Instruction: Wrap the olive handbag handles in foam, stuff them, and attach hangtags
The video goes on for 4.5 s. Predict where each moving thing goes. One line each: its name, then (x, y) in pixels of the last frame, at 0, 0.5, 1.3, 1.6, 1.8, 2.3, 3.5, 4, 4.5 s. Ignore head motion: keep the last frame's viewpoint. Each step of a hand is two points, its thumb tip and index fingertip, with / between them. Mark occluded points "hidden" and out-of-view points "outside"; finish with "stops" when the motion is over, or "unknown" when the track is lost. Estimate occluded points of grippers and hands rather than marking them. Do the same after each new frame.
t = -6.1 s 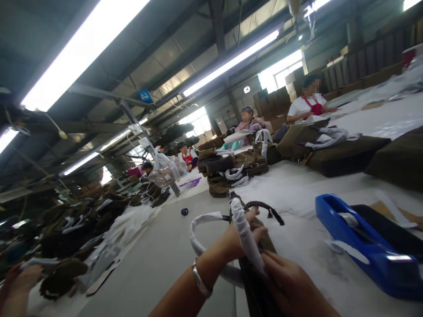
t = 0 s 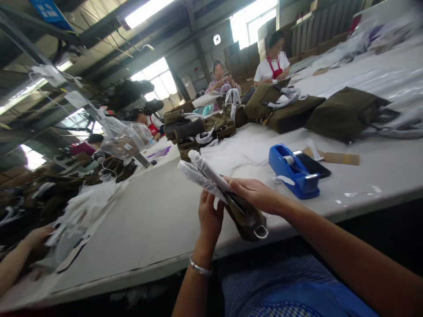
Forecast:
olive handbag with foam-wrapped handles: (243, 214) (244, 201) (261, 221) (254, 208) (248, 196) (226, 181) (227, 198) stops
left hand: (218, 197)/(217, 183) (224, 208)/(226, 207) unknown
right hand: (225, 188)/(214, 182) (251, 177)/(251, 184) (264, 184)/(258, 185) (270, 175)/(270, 179) (270, 167)/(274, 175) (250, 170)/(246, 169) (242, 188)/(231, 189) (244, 194)/(219, 184) (239, 186)/(239, 185)

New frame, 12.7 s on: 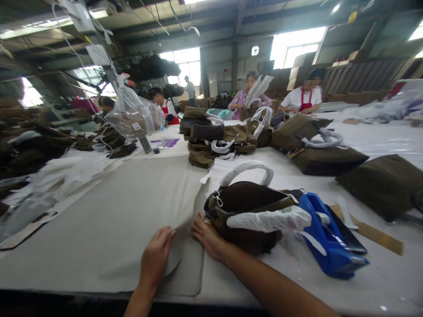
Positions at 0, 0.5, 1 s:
large grey sheet of stuffing paper: (119, 225) (130, 233) (140, 240)
left hand: (175, 233)/(176, 233) (167, 235)/(167, 236) (102, 233)/(90, 237)
right hand: (196, 213)/(190, 217) (203, 252)/(201, 249) (218, 252)/(213, 253)

